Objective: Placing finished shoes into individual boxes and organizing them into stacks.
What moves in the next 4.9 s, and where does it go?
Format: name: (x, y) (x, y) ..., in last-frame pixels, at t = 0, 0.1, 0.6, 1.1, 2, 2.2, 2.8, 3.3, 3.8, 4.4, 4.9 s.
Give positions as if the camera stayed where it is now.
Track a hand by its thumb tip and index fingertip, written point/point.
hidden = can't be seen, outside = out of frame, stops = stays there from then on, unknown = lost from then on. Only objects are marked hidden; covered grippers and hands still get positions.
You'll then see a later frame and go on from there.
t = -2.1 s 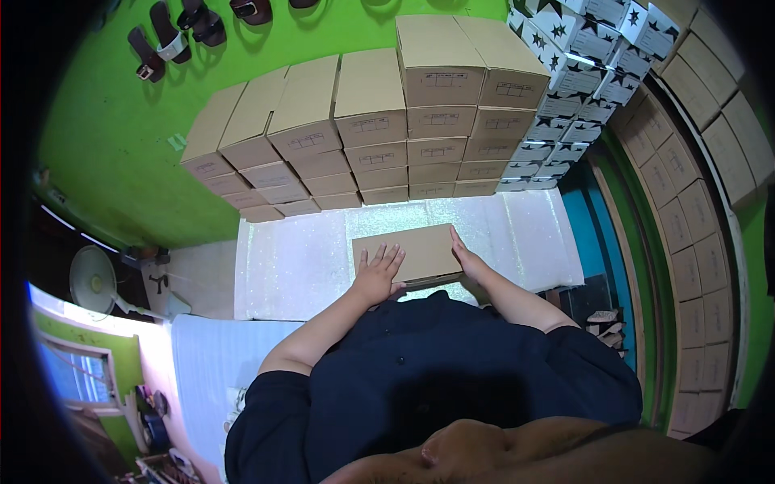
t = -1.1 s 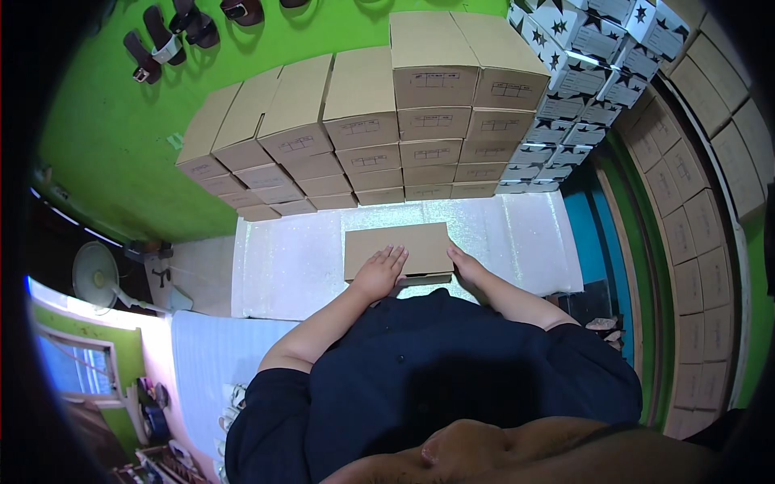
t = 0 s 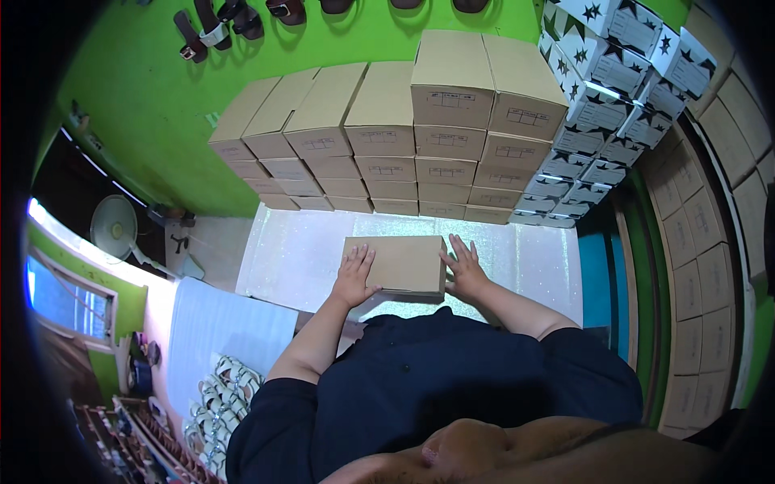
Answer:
brown cardboard shoe box: (395, 266) (393, 265) (360, 275) (372, 312) outside outside hidden hidden hidden hidden hidden
left hand: (381, 287)/(372, 250) (376, 284)/(369, 249) (359, 312)/(343, 269) (366, 344)/(362, 313) outside outside outside outside (539, 480)/(573, 481) (523, 469)/(557, 469) (458, 430)/(485, 424)
right hand: (444, 285)/(438, 248) (443, 287)/(430, 250) (397, 309)/(381, 267) (396, 349)/(391, 317) outside unknown

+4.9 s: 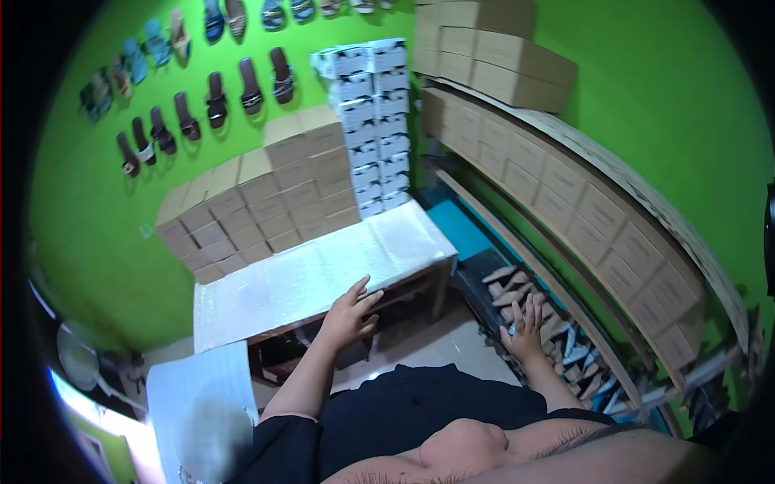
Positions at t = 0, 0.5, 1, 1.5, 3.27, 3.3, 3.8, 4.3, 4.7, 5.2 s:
brown cardboard shoe box: (285, 140) (285, 140) (285, 140) (287, 140) (298, 280) (300, 281) (297, 281) (294, 282) (291, 277) (289, 272)
left hand: (373, 319)/(380, 294) (261, 306)/(255, 282) (237, 309)/(228, 287) (240, 306)/(226, 286) (290, 328)/(272, 311) (291, 329)/(274, 313) (267, 296)/(265, 289) (279, 306)/(257, 293) (275, 309)/(257, 290) (281, 309)/(268, 296)

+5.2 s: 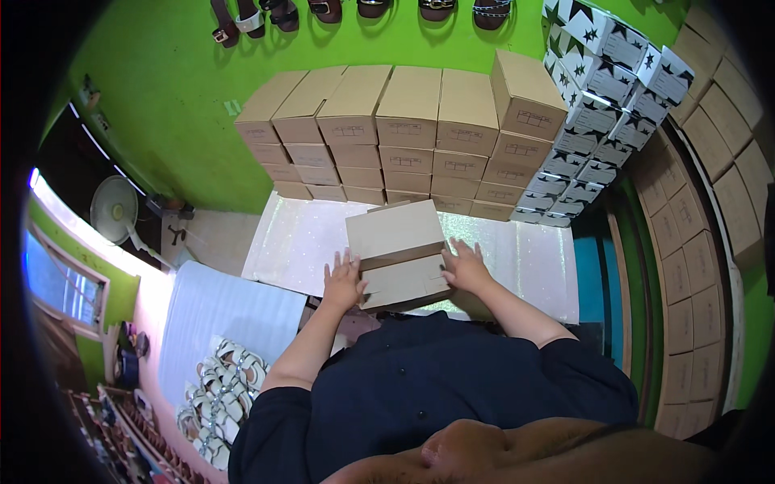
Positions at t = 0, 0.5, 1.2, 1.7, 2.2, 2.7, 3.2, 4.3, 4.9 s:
brown cardboard shoe box: (401, 265) (403, 263) (402, 261) (391, 265) (331, 283) stops
pair of white sandals: hidden hidden hidden hidden (199, 438) (199, 438) (199, 438) (195, 435) (180, 415)
left hand: (366, 283)/(358, 258) (374, 305)/(378, 298) (372, 300)/(372, 298) (359, 317)/(352, 291) (269, 357)/(243, 337) (221, 434)/(180, 422) (250, 447)/(207, 441) (239, 441)/(212, 442) (230, 424)/(192, 429)
right hand: (447, 274)/(446, 253) (448, 293)/(439, 288) (439, 290)/(439, 288) (421, 292)/(430, 280) (320, 336)/(315, 316) (243, 397)/(227, 383) (190, 408)/(181, 389) (181, 418)/(167, 407) (167, 390)/(146, 373)

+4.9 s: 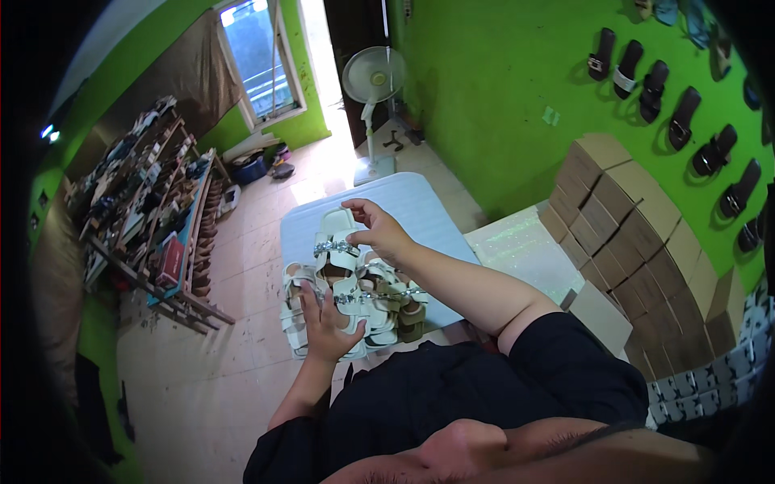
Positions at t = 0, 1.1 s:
pair of white sandals: (340, 271) (585, 347)
left hand: (359, 320)/(334, 290) (550, 335)/(578, 321)
right hand: (349, 241)/(343, 207) (588, 368)/(599, 359)

